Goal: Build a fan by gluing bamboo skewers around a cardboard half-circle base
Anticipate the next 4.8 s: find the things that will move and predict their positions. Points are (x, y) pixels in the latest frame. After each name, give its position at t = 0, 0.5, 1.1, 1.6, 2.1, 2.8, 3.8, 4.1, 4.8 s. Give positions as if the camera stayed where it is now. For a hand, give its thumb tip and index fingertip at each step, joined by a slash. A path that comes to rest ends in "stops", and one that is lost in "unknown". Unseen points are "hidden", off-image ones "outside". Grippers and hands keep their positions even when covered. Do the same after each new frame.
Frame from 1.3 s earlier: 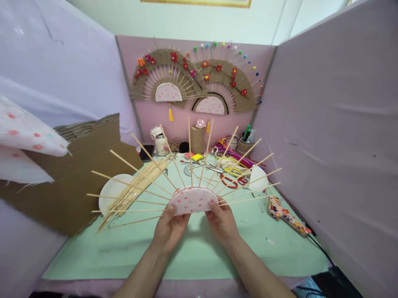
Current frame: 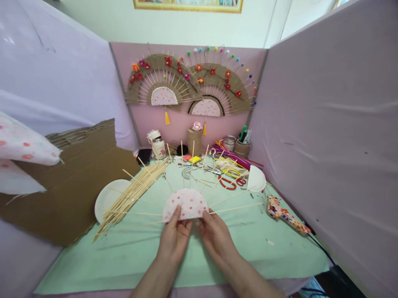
bamboo skewer fan with pink dotted half-circle base: (185, 201) (192, 210) (191, 213) (194, 210) stops
left hand: (182, 207)/(180, 200) (192, 215)/(192, 207) (189, 232)/(194, 231) (208, 242)/(201, 205) (208, 248)/(198, 206) (207, 245)/(197, 206) stops
right hand: (204, 211)/(202, 208) (206, 230)/(196, 217) (205, 228)/(195, 218) (198, 241)/(191, 209) (199, 248)/(192, 211) (196, 252)/(191, 211) stops

